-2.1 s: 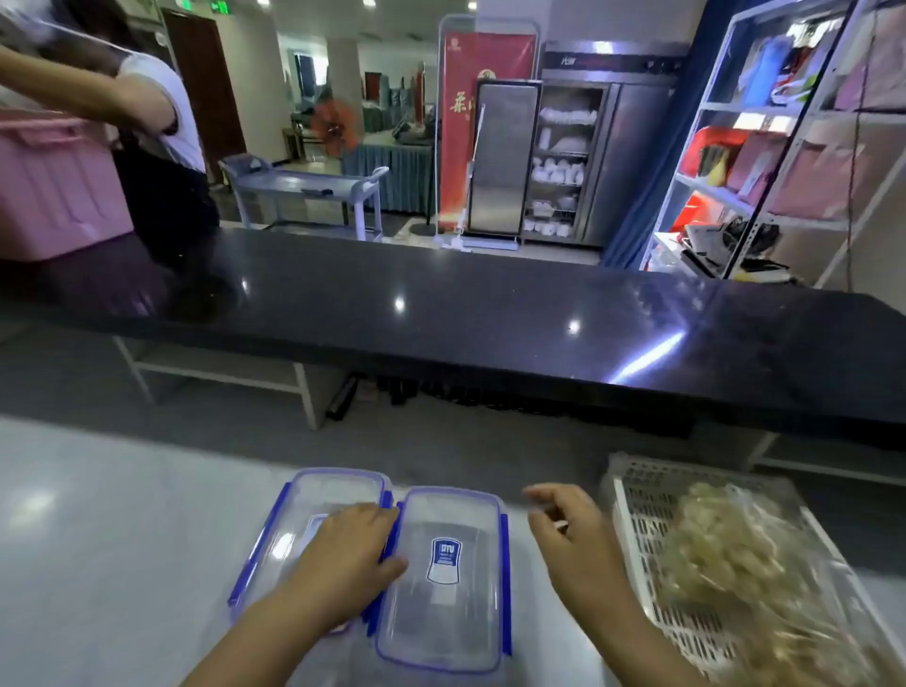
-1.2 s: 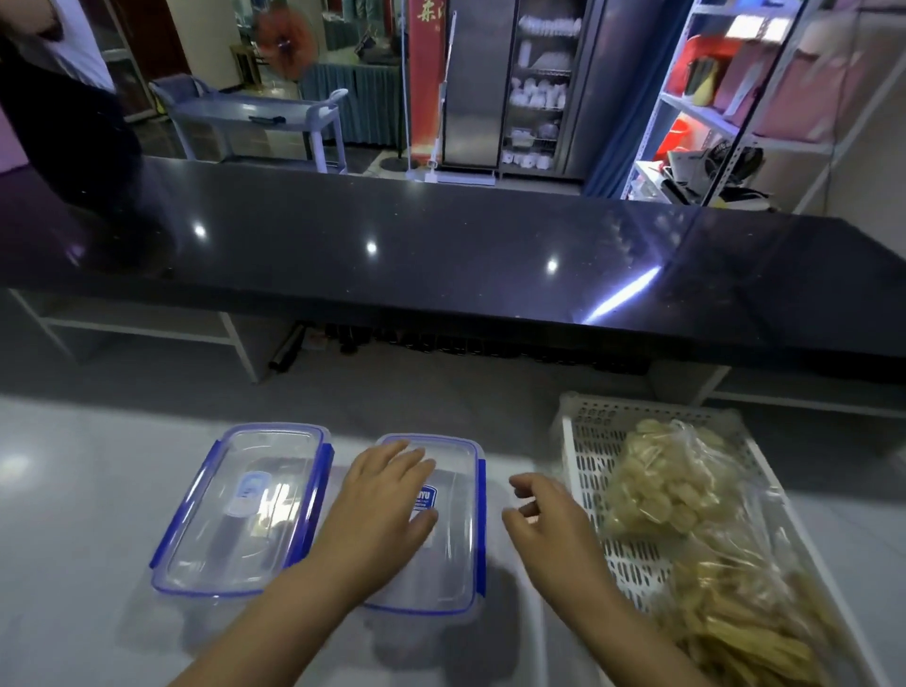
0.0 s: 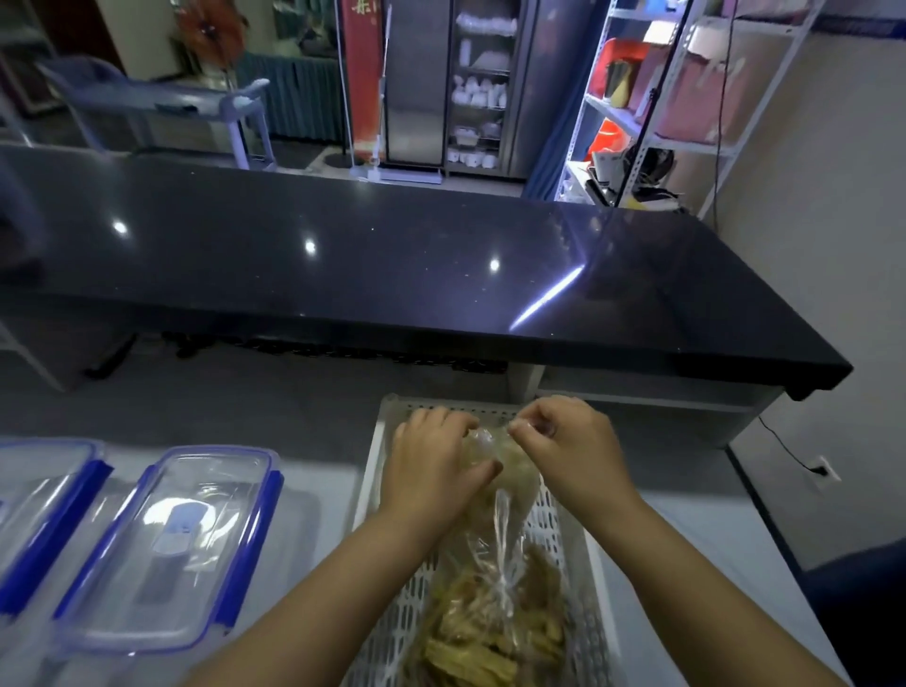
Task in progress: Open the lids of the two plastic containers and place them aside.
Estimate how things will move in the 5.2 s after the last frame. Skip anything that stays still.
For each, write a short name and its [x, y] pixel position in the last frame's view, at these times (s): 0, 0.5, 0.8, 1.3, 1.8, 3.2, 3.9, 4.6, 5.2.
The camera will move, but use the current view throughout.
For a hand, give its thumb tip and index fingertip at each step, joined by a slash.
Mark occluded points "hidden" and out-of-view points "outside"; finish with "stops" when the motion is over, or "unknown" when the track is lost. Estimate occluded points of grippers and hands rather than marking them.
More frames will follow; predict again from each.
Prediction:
bag of yellow food strips: [491, 623] [491, 623] [491, 623] [491, 623] [491, 623] [491, 623] [491, 623] [491, 623] [488, 643]
bag of pale round food slices: [495, 479] [494, 482] [478, 475] [493, 470] [465, 472] [463, 459] [460, 461] [457, 463] [444, 474]
left hand: [501, 457]/[480, 421] [474, 424]/[481, 429] [452, 380]/[467, 384] [474, 438]/[468, 449] [442, 425]/[443, 426] [389, 328]/[405, 334] [429, 412]/[415, 411] [422, 426]/[429, 422] [493, 576]/[489, 551]
right hand: [513, 423]/[513, 434] [517, 399]/[519, 411] [519, 399]/[522, 411] [540, 374]/[522, 387] [498, 434]/[499, 437] [543, 363]/[519, 369] [495, 391]/[504, 402] [511, 407]/[493, 397] [508, 567]/[512, 585]

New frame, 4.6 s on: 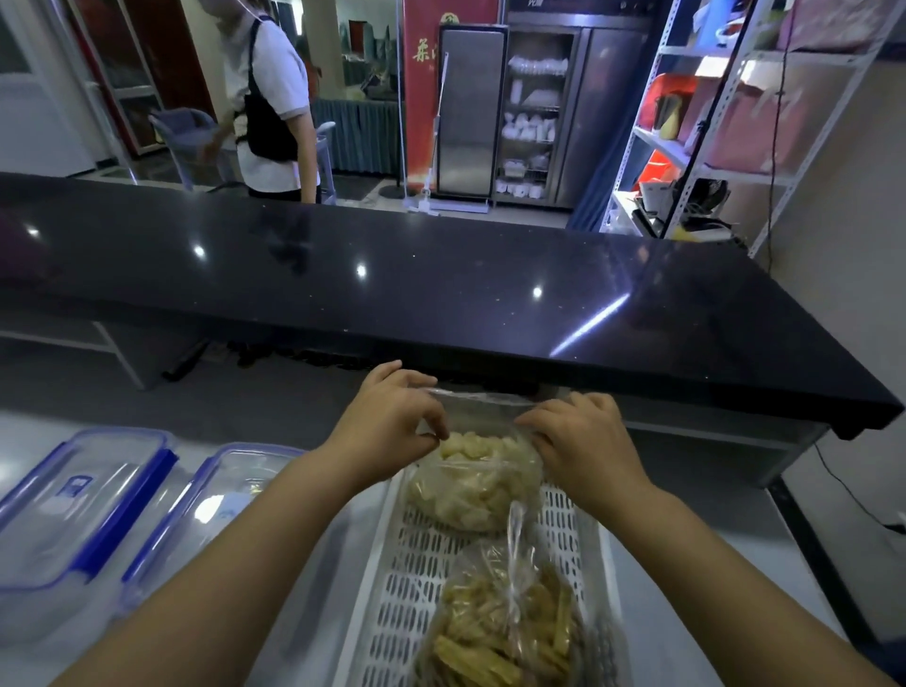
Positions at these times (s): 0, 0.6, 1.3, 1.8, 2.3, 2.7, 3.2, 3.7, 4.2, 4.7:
bag of yellow food strips: [503, 623] [477, 665] [488, 675] [468, 653] [476, 633] [473, 623] [479, 639] [477, 621] [488, 609] [499, 609]
left hand: [443, 438]/[451, 434] [498, 582]/[498, 559] [503, 603]/[498, 601] [481, 579]/[479, 579] [448, 545]/[464, 534] [441, 512]/[439, 522] [490, 608]/[495, 582] [412, 563]/[391, 571] [427, 599]/[455, 502] [343, 515]/[348, 483]
right hand: [528, 425]/[512, 415] [515, 577]/[517, 594] [626, 528]/[601, 540] [487, 594]/[493, 600] [537, 583]/[539, 569] [536, 553]/[532, 564] [567, 514]/[547, 525] [490, 581]/[520, 568] [529, 605]/[566, 553] [444, 491]/[457, 508]

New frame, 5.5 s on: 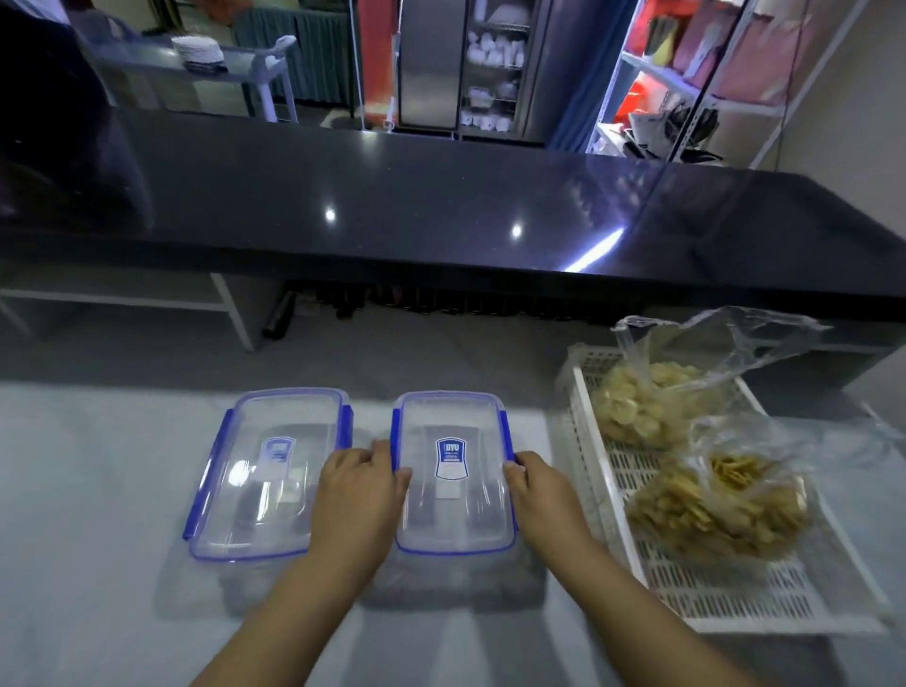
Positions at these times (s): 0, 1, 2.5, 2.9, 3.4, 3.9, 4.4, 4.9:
clear lid with blue rim: [272, 470] [272, 470] [263, 505] [266, 503] [261, 433] [256, 340] [270, 391] [266, 396]
clear lid with blue rim: [453, 470] [450, 495] stops
clear plastic container with blue latches: [453, 492] [442, 519] stops
left hand: [402, 462]/[386, 444] [372, 500]/[373, 483] [149, 479]/[165, 504] [146, 481]/[165, 456] [123, 424]/[147, 409] [166, 459]/[181, 421] [155, 467]/[170, 425] [313, 435]/[321, 395]
right hand: [508, 461]/[505, 477] [527, 472]/[524, 457] [302, 476]/[294, 483] [297, 482]/[292, 485] [285, 415]/[263, 417] [226, 356]/[222, 355] [227, 403]/[226, 400] [438, 439]/[431, 422]

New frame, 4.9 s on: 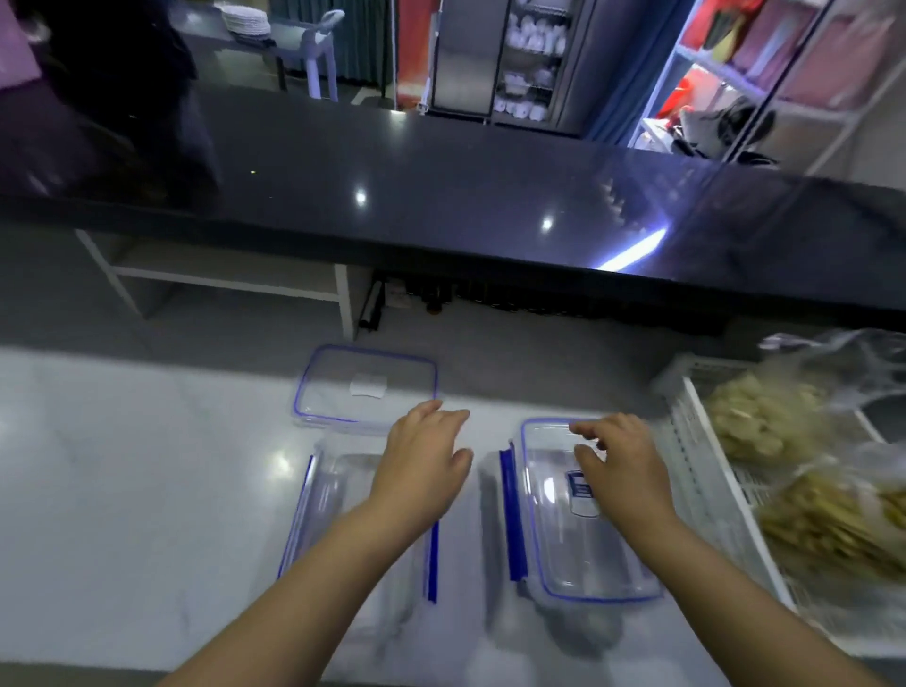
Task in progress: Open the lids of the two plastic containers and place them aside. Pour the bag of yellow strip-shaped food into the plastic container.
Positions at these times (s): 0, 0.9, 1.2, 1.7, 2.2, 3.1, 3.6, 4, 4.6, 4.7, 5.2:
clear lid with blue rim: [586, 507] [610, 477] [642, 369] [546, 394] [548, 404] stops
bag of yellow food strips: [838, 524] [838, 524] [838, 524] [838, 524] [838, 524] [763, 504] [738, 501] [739, 496] [758, 444] [757, 435] [630, 425]
left hand: [464, 437]/[464, 397] [544, 438]/[554, 435] [539, 461]/[523, 433] [526, 474]/[514, 444] [563, 455]/[554, 421] [893, 539]/outside outside outside outside outside outside
right hand: [581, 447]/[571, 430] [652, 434]/[649, 429] [645, 347]/[652, 350] [536, 415]/[541, 414] [628, 429]/[618, 427] outside outside outside outside outside outside

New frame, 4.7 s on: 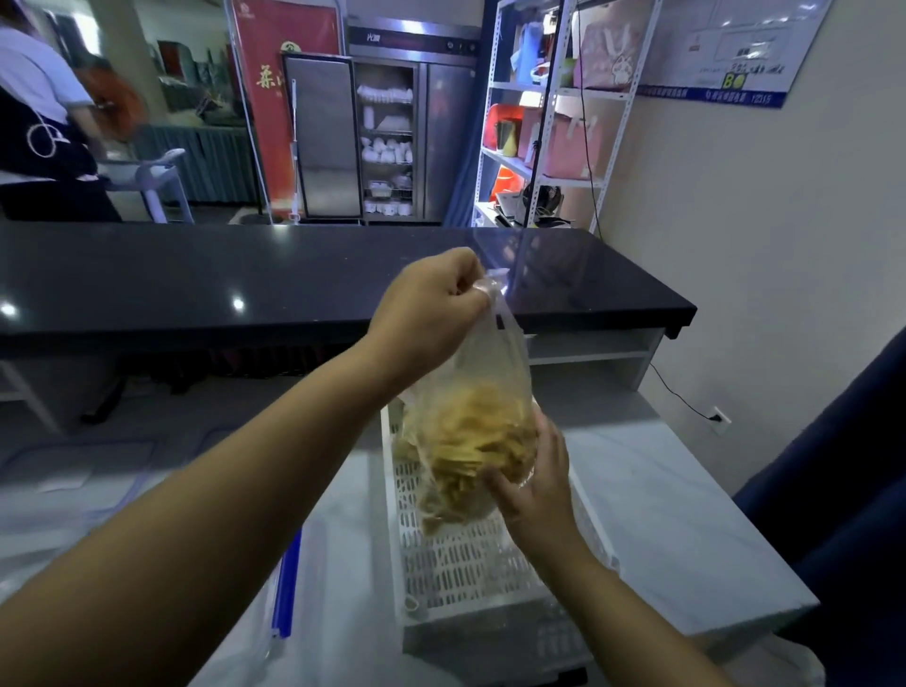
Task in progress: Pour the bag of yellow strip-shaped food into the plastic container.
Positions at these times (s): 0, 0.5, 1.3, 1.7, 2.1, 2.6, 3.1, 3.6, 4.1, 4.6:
bag of yellow food strips: [474, 439] [262, 469] [29, 547] outside [54, 538] [38, 538] [45, 533] [40, 527] stops
left hand: [490, 285]/[478, 299] [291, 308]/[277, 322] [116, 525]/[129, 483] [200, 488]/[197, 500] [192, 498]/[176, 519] [191, 498]/[179, 522] [189, 503]/[178, 529] [184, 518]/[173, 530] [166, 520]/[146, 528] [155, 508]/[136, 513]
right hand: [480, 462]/[523, 402] [361, 421]/[351, 427] [239, 467]/[243, 486] [195, 486]/[215, 497] [280, 464]/[293, 457] [246, 489]/[267, 527] [237, 484]/[279, 498] [223, 475]/[267, 452] [219, 467]/[266, 444] [224, 464]/[270, 448]

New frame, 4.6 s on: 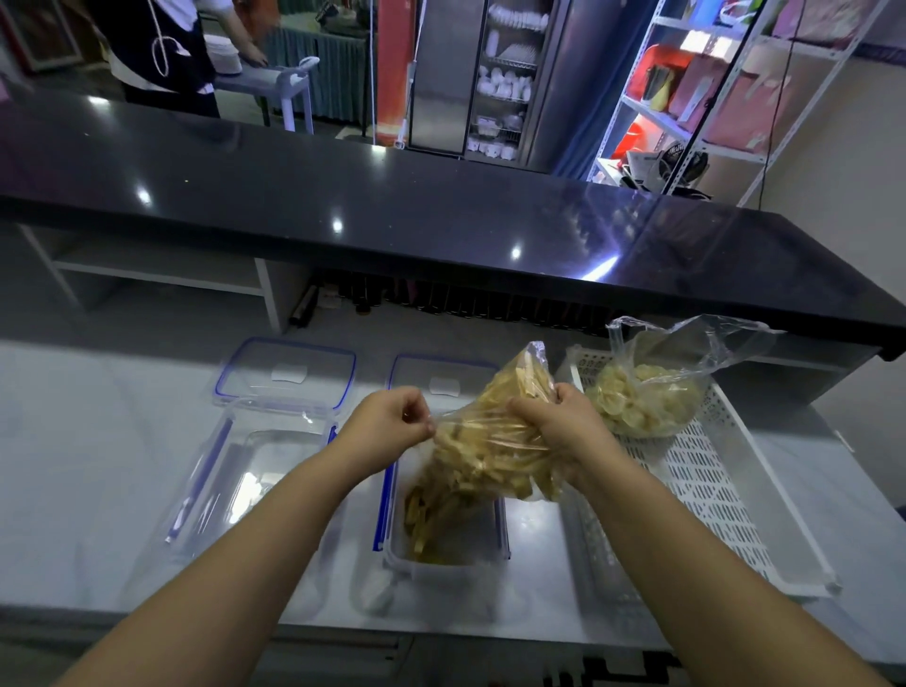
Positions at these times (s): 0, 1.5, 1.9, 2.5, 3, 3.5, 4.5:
bag of yellow food strips: [491, 442] [449, 458] [456, 470] [460, 435] [442, 452] [451, 470] [448, 444]
left hand: [434, 427]/[427, 428] [389, 433]/[400, 406] [395, 435]/[403, 409] [397, 421]/[407, 397] [405, 411]/[439, 412] [466, 394]/[466, 388] [454, 335]/[456, 335]
right hand: [502, 403]/[525, 395] [450, 408]/[467, 403] [449, 443]/[465, 437] [457, 396]/[478, 388] [431, 441]/[438, 410] [480, 445]/[473, 427] [474, 375]/[491, 378]

